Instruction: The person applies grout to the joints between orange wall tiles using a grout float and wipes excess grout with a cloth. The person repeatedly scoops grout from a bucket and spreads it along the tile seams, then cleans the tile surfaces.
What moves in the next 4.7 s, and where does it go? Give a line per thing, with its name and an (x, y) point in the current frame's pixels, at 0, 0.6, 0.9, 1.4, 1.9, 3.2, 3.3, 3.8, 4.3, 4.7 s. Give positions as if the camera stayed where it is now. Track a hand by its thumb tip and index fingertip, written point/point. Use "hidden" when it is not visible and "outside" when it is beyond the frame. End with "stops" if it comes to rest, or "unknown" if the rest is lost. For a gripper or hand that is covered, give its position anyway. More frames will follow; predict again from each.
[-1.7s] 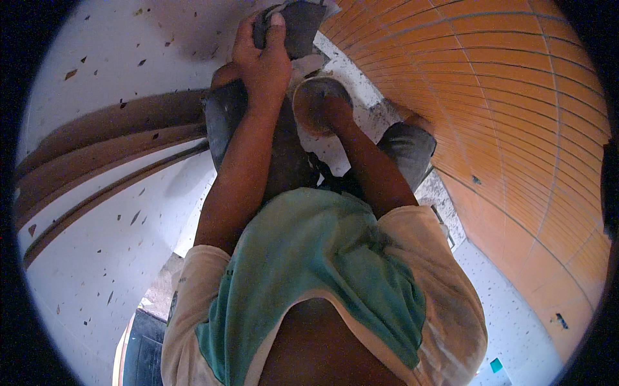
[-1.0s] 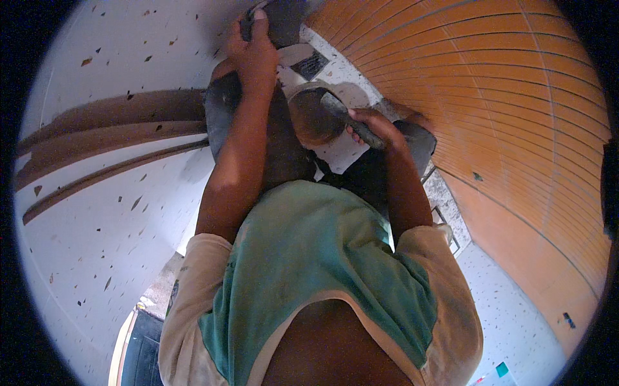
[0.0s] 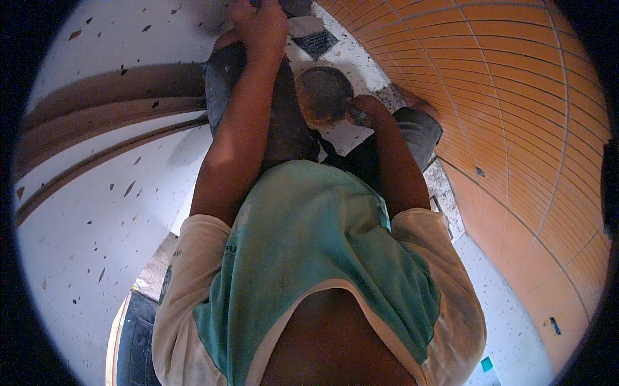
gray cloth rag: (290, 8) (293, 7) (294, 3) outside outside outside stops
putty knife with green handle: (350, 108) (345, 104) (353, 107) (396, 108) hidden hidden hidden hidden hidden hidden
right hand: (344, 104)/(347, 110) (338, 103)/(345, 110) (348, 97)/(350, 111) (408, 105)/(397, 112) unknown

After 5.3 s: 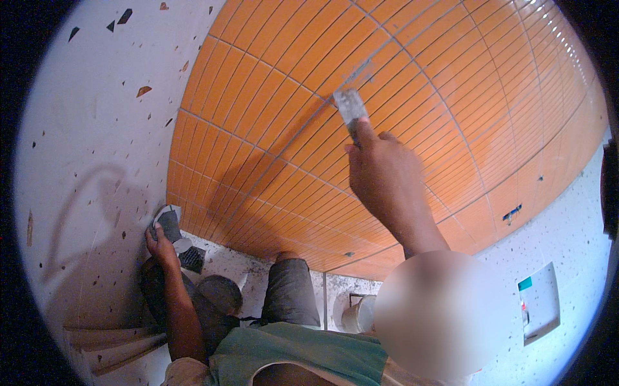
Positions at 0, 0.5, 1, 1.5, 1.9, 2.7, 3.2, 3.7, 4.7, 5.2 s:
gray cloth rag: (168, 225) (168, 225) (168, 225) (168, 226) (169, 226) (162, 227) (177, 238) (190, 248) stops
putty knife with green handle: (359, 125) (381, 110) (381, 98) (383, 112) (395, 105) (301, 243) (240, 286) (236, 274) (237, 261) (241, 270)
left hand: (155, 224)/(149, 228) (157, 224)/(150, 228) (155, 223)/(148, 226) (155, 224)/(148, 227) (156, 224)/(150, 226) (154, 228)/(144, 229) (166, 228)/(154, 230) (187, 234)/(177, 236) (184, 233)/(175, 234) (181, 238)/(170, 240)
right hand: (355, 148)/(366, 127) (384, 137)/(386, 110) (387, 125)/(388, 101) (399, 138)/(390, 114) (401, 130)/(399, 107) (308, 240)/(294, 236) (246, 293)/(241, 288) (245, 272)/(240, 271) (241, 268)/(238, 261) (240, 276)/(235, 273)

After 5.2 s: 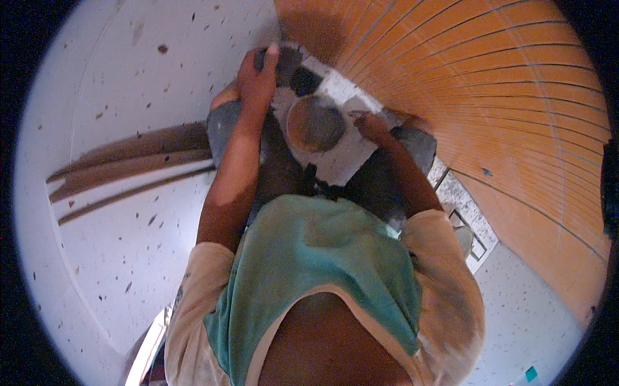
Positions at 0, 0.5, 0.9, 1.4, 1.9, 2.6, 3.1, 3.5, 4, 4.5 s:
putty knife with green handle: (358, 115) (364, 113) (422, 143) hidden hidden hidden hidden hidden hidden hidden
left hand: (273, 52)/(263, 54) (257, 48)/(268, 50) unknown
right hand: (353, 120)/(350, 116) (363, 119)/(363, 108) (430, 149)/(422, 133) unknown

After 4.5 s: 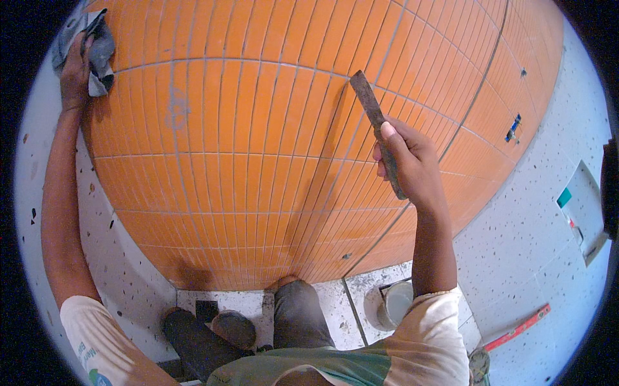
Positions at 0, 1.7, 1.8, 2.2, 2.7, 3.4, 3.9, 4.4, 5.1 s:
gray cloth rag: (89, 50) (97, 56) (96, 56) (95, 60) (95, 61) (103, 63) (204, 94) (278, 146) (300, 144)
putty knife with green handle: (380, 132) (330, 100) (328, 99) (327, 117) (316, 148) (308, 119) (388, 175) (411, 185) (441, 202)
left hand: (81, 56)/(91, 32) (89, 49)/(90, 32) (88, 49)/(90, 32) (91, 45)/(86, 32) (95, 33)/(91, 31) (96, 37)/(91, 26) (213, 100)/(211, 78) (296, 123)/(280, 111) (316, 151)/(315, 144)
right hand: (388, 124)/(374, 125) (333, 87)/(328, 108) (331, 86)/(327, 108) (332, 106)/(327, 122) (315, 135)/(313, 146) (300, 120)/(298, 129) (397, 175)/(384, 166) (419, 189)/(407, 179) (447, 207)/(434, 198)

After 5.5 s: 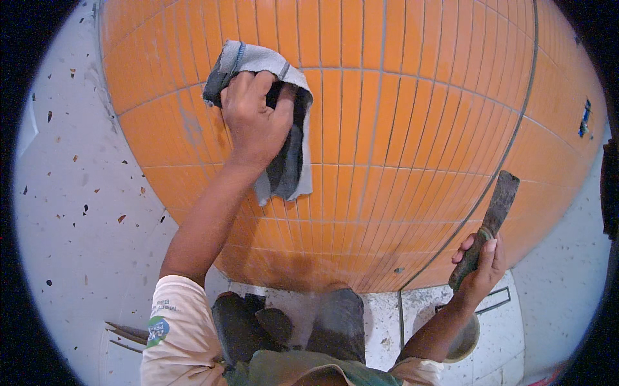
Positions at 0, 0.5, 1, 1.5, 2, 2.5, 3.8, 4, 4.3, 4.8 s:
gray cloth rag: (271, 111) (292, 107) (291, 154) (314, 116) (312, 130) (337, 116) (212, 124) stops
putty knife with green handle: (486, 232) (477, 233) (474, 240) (479, 247) (468, 245) (472, 250) (406, 121) (418, 110) (409, 86) (402, 133)
left hand: (287, 89)/(274, 82) (304, 75)/(284, 58) (305, 133)/(288, 118) (324, 77)/(302, 53) (327, 110)/(306, 77) (341, 76)/(323, 46) (206, 96)/(191, 78) stops
right hand: (493, 238)/(482, 226) (483, 238)/(474, 226) (479, 246)/(473, 233) (484, 253)/(477, 241) (474, 250)/(466, 237) (478, 253)/(470, 242) (403, 108)/(399, 108) (417, 93)/(408, 101) (403, 67)/(401, 84) (399, 120)/(397, 120)

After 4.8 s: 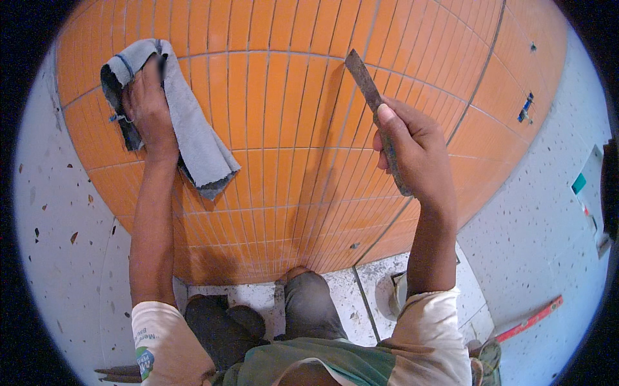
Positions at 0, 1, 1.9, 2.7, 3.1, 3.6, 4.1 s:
putty knife with green handle: (381, 118) (362, 128) (348, 124) (362, 107) (337, 91) (336, 107) (328, 141)
right hand: (384, 107)/(373, 106) (363, 127)/(356, 127) (345, 125)/(340, 128) (361, 93)/(351, 96) (335, 73)/(330, 84) (336, 90)/(329, 99) (332, 122)/(328, 130)

